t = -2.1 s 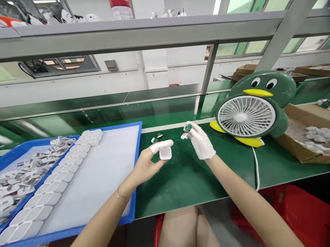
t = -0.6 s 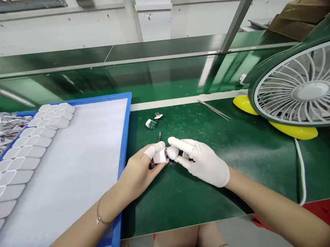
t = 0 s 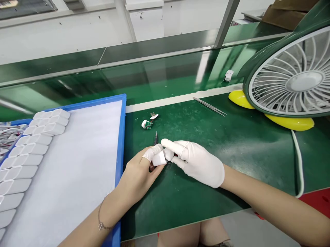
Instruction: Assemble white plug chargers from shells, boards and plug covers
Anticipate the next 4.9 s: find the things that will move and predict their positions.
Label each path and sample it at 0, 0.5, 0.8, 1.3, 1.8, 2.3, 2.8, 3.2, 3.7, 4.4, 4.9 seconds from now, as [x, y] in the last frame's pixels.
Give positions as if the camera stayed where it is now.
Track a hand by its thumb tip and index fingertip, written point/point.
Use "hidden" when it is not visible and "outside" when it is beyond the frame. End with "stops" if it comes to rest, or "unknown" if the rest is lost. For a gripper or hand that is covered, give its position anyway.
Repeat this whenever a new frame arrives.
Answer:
white charger shell: [159, 158] [158, 157] [159, 160] [161, 162] [159, 159] [148, 151] [148, 151] [148, 151] [149, 151] [154, 154] [154, 153]
circuit board with wired white plug cover: [169, 154] [168, 155] [169, 157] [172, 159] [168, 154] [180, 134] [184, 132] [183, 135] [182, 138] [176, 150] [179, 146]
left hand: [162, 162]/[162, 150] [160, 160]/[160, 148] [162, 162]/[162, 151] [164, 164]/[164, 152] [162, 162]/[161, 155] [152, 156]/[149, 145] [154, 156]/[150, 145] [154, 156]/[150, 145] [155, 157]/[150, 145] [159, 159]/[156, 147] [159, 158]/[155, 146]
right hand: [173, 155]/[159, 143] [173, 156]/[157, 147] [173, 158]/[158, 147] [171, 165]/[161, 146] [168, 160]/[157, 146] [178, 145]/[173, 126] [179, 142]/[175, 127] [178, 144]/[176, 133] [177, 144]/[173, 120] [176, 155]/[166, 140] [173, 153]/[169, 142]

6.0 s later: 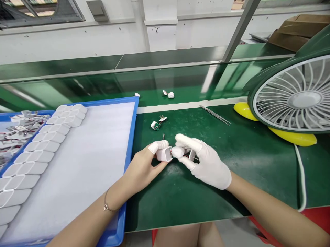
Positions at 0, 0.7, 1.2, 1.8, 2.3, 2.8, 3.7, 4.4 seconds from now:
white charger shell: [164, 154] [168, 157] [173, 157] [166, 149] [166, 156] [164, 157] [167, 168] [169, 164]
circuit board with wired white plug cover: [177, 152] [178, 153] [186, 152] [172, 137] [169, 143] [165, 145] [166, 173] [175, 169]
left hand: [167, 160]/[167, 146] [170, 161]/[171, 148] [171, 163]/[181, 153] [172, 153]/[166, 139] [174, 157]/[166, 153] [172, 160]/[162, 153] [171, 176]/[176, 160] [174, 173]/[180, 164]
right hand: [182, 155]/[173, 139] [182, 155]/[170, 138] [184, 153]/[182, 129] [166, 158]/[174, 143] [167, 161]/[172, 149] [166, 162]/[175, 146] [175, 174]/[177, 147] [183, 173]/[191, 182]

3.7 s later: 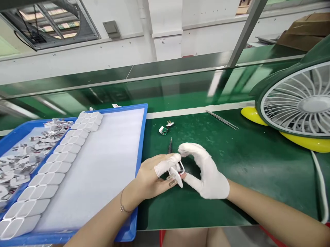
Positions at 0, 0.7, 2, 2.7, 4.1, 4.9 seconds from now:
white charger shell: [177, 169] [178, 166] [161, 150] [165, 146] [171, 157] [168, 151]
circuit board with wired white plug cover: [176, 174] [184, 170] [161, 138] [168, 150] [181, 161] [177, 156]
black tweezers: [170, 146] [170, 146] [170, 146] [186, 154] stops
left hand: [181, 177]/[185, 161] [183, 174]/[189, 165] [160, 138]/[165, 144] [172, 154]/[169, 139] [176, 163]/[173, 148] [173, 158]/[168, 141]
right hand: [184, 175]/[186, 150] [192, 173]/[200, 183] [181, 161]/[172, 155] [187, 154]/[183, 150] [196, 159]/[193, 164] [195, 157]/[194, 163]

